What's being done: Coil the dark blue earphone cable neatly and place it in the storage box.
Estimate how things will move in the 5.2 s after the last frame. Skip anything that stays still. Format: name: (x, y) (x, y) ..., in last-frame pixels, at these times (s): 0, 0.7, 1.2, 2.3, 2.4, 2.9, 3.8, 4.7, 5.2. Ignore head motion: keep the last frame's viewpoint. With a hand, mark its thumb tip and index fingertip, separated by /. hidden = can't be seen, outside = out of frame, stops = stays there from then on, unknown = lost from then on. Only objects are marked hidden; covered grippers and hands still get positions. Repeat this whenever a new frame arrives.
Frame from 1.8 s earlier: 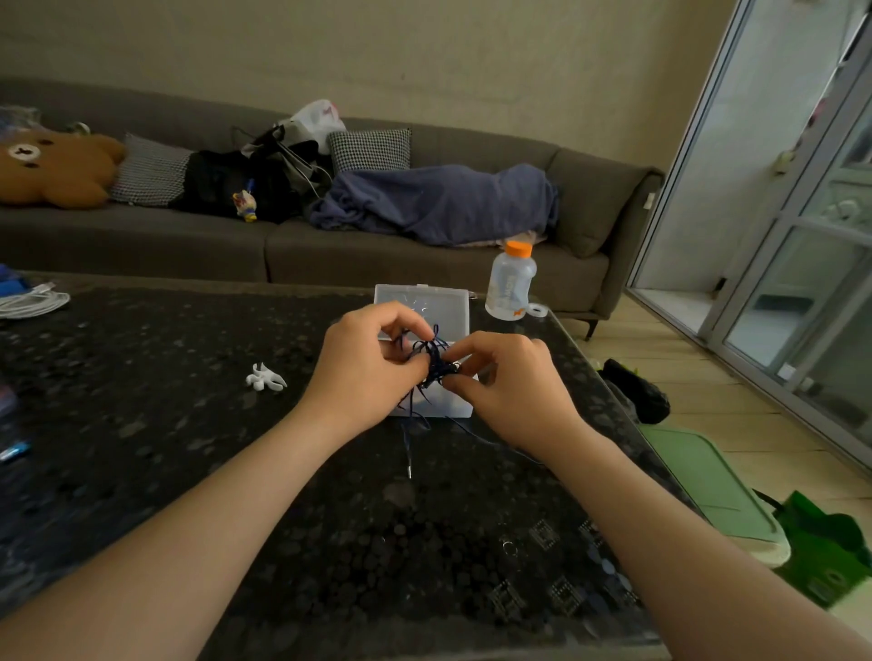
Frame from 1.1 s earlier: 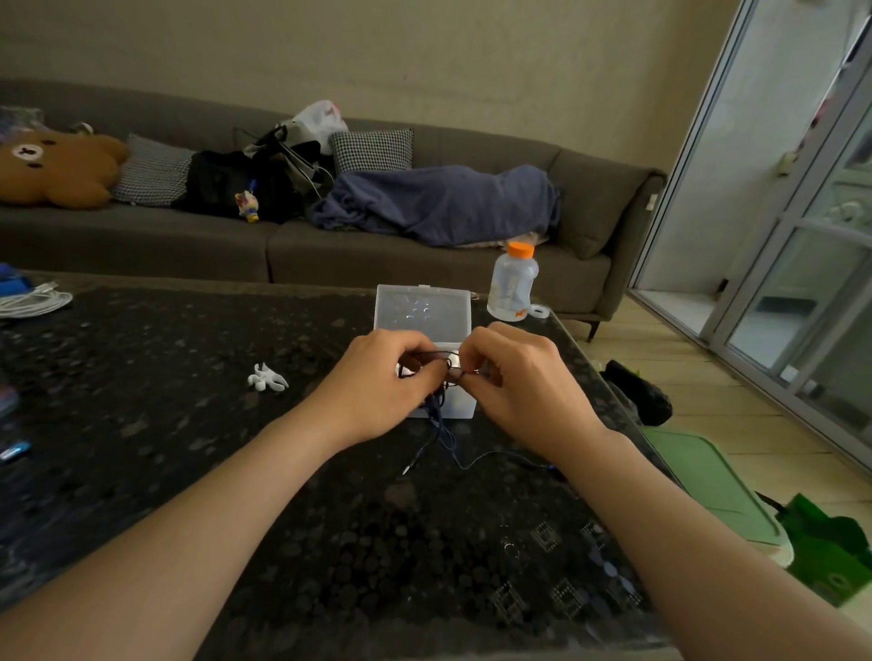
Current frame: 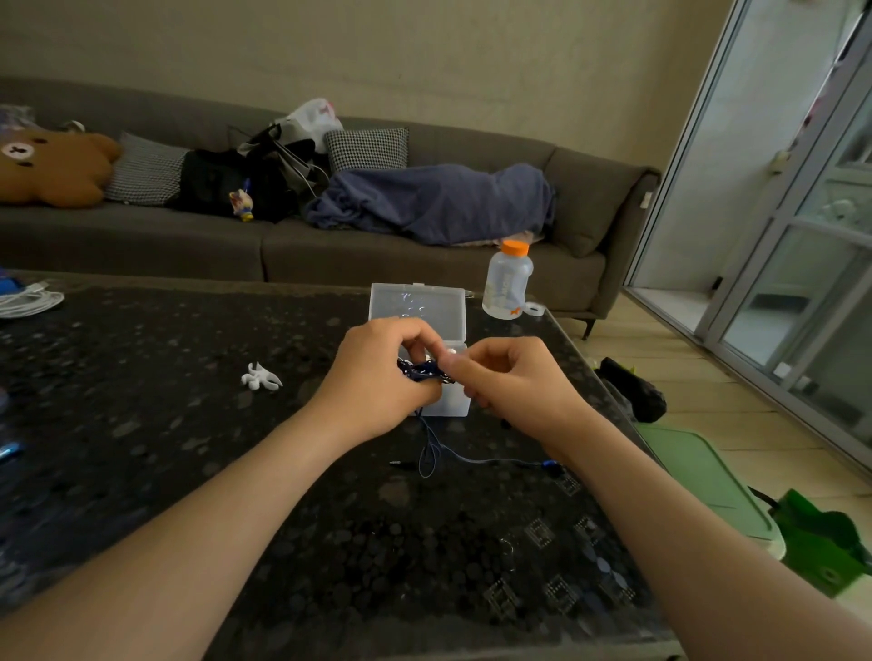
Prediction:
dark blue wired earphones: (426, 371) (430, 379) (450, 367) (449, 406) (447, 402) (454, 377) stops
left hand: (441, 385)/(445, 359) (392, 331)/(401, 335) (452, 371)/(448, 349) (454, 364)/(451, 359) (452, 361)/(451, 360) (439, 346)/(445, 349) (444, 335)/(435, 359) (438, 331)/(445, 347) (427, 352)/(432, 342)
right hand: (447, 351)/(450, 375) (469, 352)/(459, 361) (471, 343)/(454, 361) (461, 347)/(450, 371) (463, 348)/(452, 371) (484, 338)/(472, 377) (481, 335)/(470, 356) (468, 362)/(458, 351) (470, 358)/(454, 358)

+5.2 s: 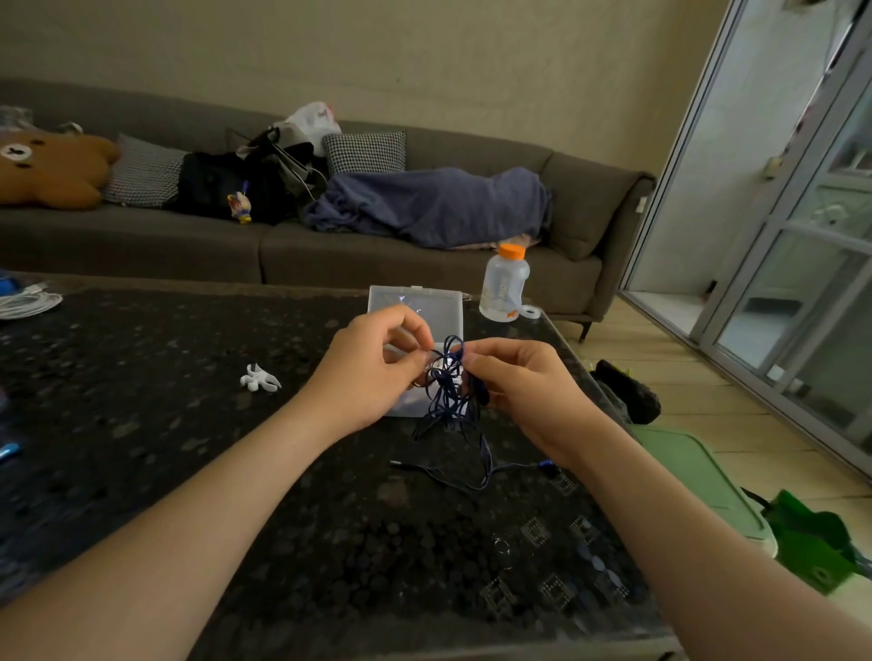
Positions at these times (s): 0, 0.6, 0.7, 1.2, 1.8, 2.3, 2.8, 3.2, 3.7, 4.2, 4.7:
dark blue wired earphones: (448, 383) (452, 386) (453, 386) (449, 387) (428, 378) (451, 388) (433, 384) (442, 390) (452, 385) (454, 392) (446, 401)
left hand: (425, 353)/(430, 344) (437, 371)/(445, 354) (437, 369)/(445, 353) (438, 350)/(441, 332) (410, 323)/(426, 324) (445, 363)/(444, 362) (437, 321)/(443, 338) (399, 312)/(409, 308) (441, 375)/(451, 338) (443, 371)/(451, 362) (435, 366)/(446, 368)
right hand: (467, 359)/(451, 359) (468, 358)/(453, 361) (469, 358)/(452, 361) (465, 357)/(448, 365) (457, 366)/(445, 383) (469, 353)/(462, 367) (455, 389)/(457, 356) (487, 389)/(460, 373) (488, 367)/(469, 365) (466, 363)/(470, 346) (453, 369)/(452, 368)

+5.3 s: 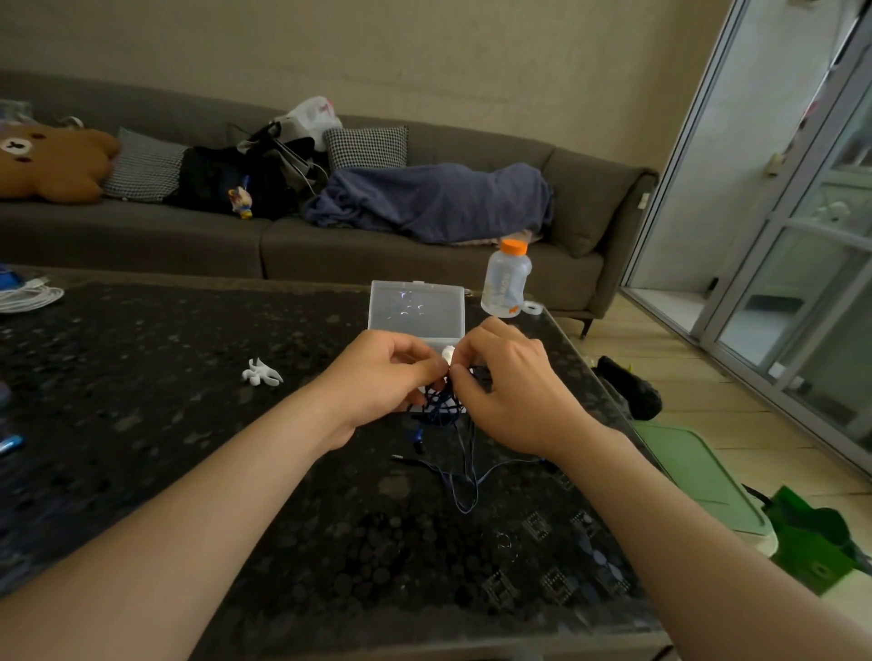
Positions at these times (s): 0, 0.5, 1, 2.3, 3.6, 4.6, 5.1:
dark blue wired earphones: (444, 401) (461, 366) (446, 380) (456, 380) (434, 337) (465, 347) (478, 336)
left hand: (445, 358)/(449, 365) (445, 354)/(450, 368) (440, 347)/(455, 369) (438, 345)/(442, 360) (400, 320)/(421, 321) (425, 334)/(432, 365) (452, 313)/(455, 325)
right hand: (452, 367)/(458, 373) (471, 327)/(459, 337) (466, 348)/(451, 339) (471, 348)/(452, 352) (511, 328)/(505, 337) (487, 323)/(479, 325) (515, 321)/(487, 338)

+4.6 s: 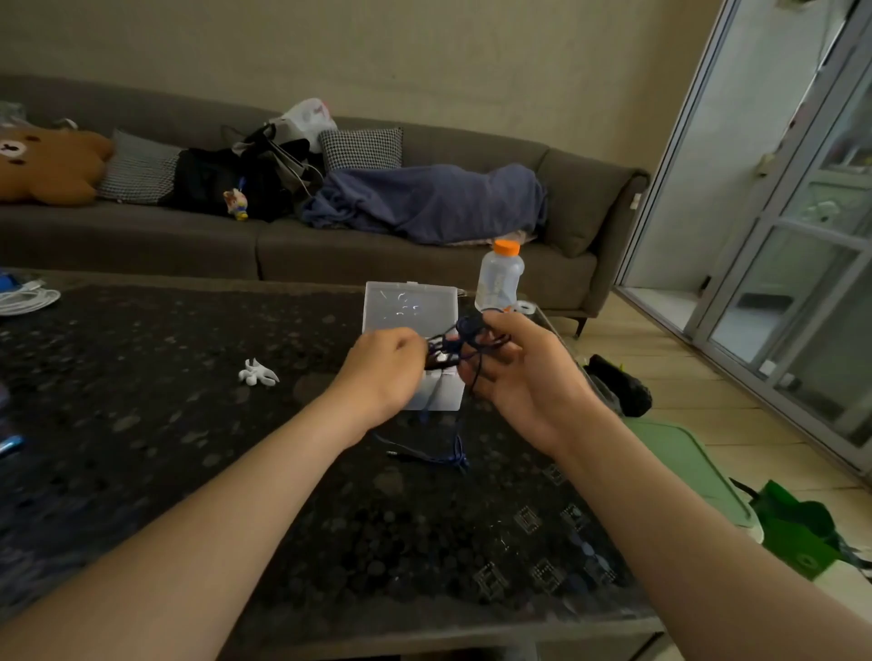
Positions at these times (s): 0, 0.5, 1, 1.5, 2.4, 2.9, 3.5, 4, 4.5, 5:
dark blue wired earphones: (455, 346) (468, 335) (475, 329) (443, 371) (437, 364) (482, 392) (427, 404) (442, 393) (446, 345) (411, 346)
left hand: (417, 334)/(424, 364) (442, 314)/(445, 325) (430, 289)/(427, 286) (472, 308)/(408, 281) (397, 355)/(400, 299) (389, 320)/(396, 319) (421, 346)/(422, 382) (462, 353)/(469, 372) (429, 314)/(449, 315) (389, 319)/(378, 282)
right hand: (476, 323)/(469, 325) (503, 321)/(476, 338) (482, 358)/(493, 352) (491, 383)/(482, 355) (507, 327)/(494, 334) (502, 321)/(504, 349) (512, 333)/(512, 350) (499, 347)/(467, 371) (465, 348)/(442, 356) (538, 318)/(543, 336)

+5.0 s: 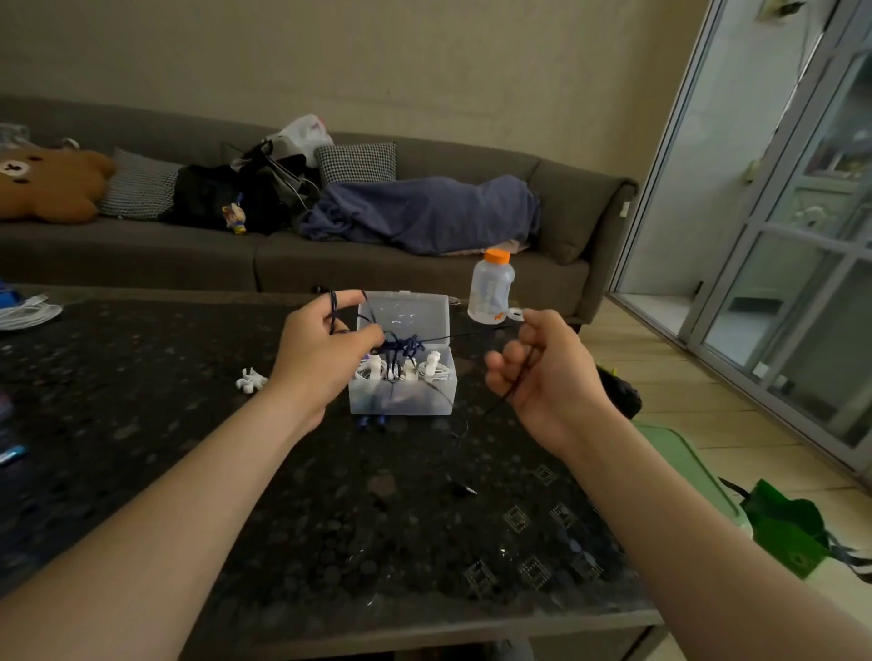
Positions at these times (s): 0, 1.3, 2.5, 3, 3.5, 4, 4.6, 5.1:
dark blue wired earphones: (401, 350) (433, 360) (422, 390) (430, 378) (399, 344) (401, 332) (425, 373) (433, 367)
left hand: (379, 325)/(369, 290) (407, 343)/(410, 344) (400, 468)/(368, 409) (441, 410)/(447, 382) (382, 341)/(378, 344) (391, 346)/(399, 347) (399, 374)/(434, 374) (419, 369)/(431, 374)
right hand: (521, 321)/(525, 338) (477, 357)/(461, 379) (437, 353)/(424, 386) (451, 334)/(438, 376) (469, 371)/(452, 403) (490, 378)/(487, 368) (438, 410)/(424, 377) (455, 363)/(441, 371)

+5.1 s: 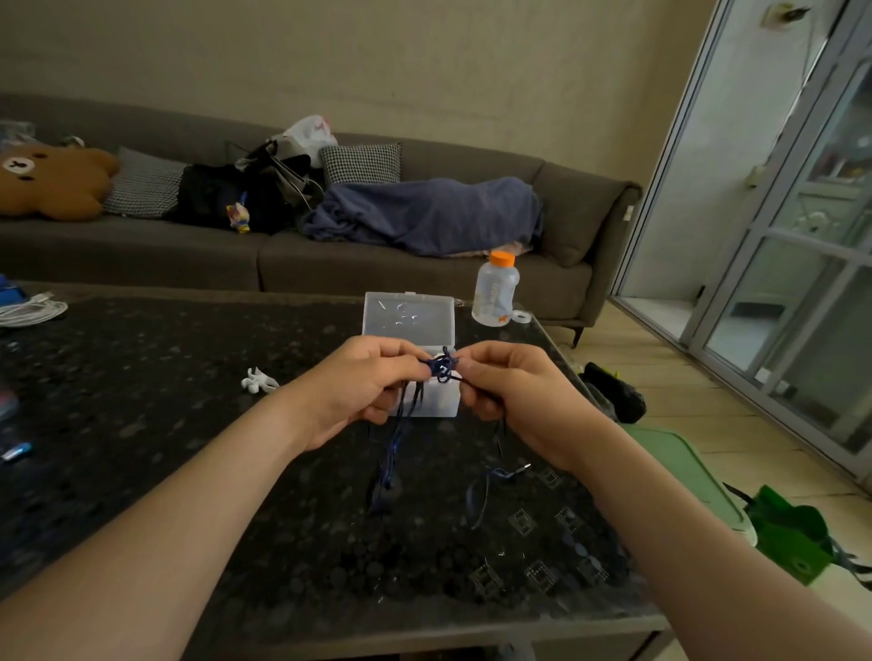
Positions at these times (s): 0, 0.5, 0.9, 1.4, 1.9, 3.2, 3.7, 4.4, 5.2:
dark blue wired earphones: (441, 369) (440, 363) (436, 367) (438, 370) (432, 368) (424, 393) stops
left hand: (428, 371)/(439, 376) (432, 356)/(437, 364) (435, 356)/(444, 368) (438, 362)/(448, 374) (422, 355)/(432, 360) (424, 368)/(423, 369) (426, 365)/(429, 368) (418, 377)/(433, 384) (426, 366)/(435, 380)
right hand: (464, 365)/(450, 373) (464, 364)/(457, 374) (455, 363)/(447, 362) (434, 388)/(450, 397) (454, 367)/(445, 378) (439, 387)/(439, 377) (422, 366)/(429, 372) (464, 382)/(453, 383) (433, 363)/(439, 373)

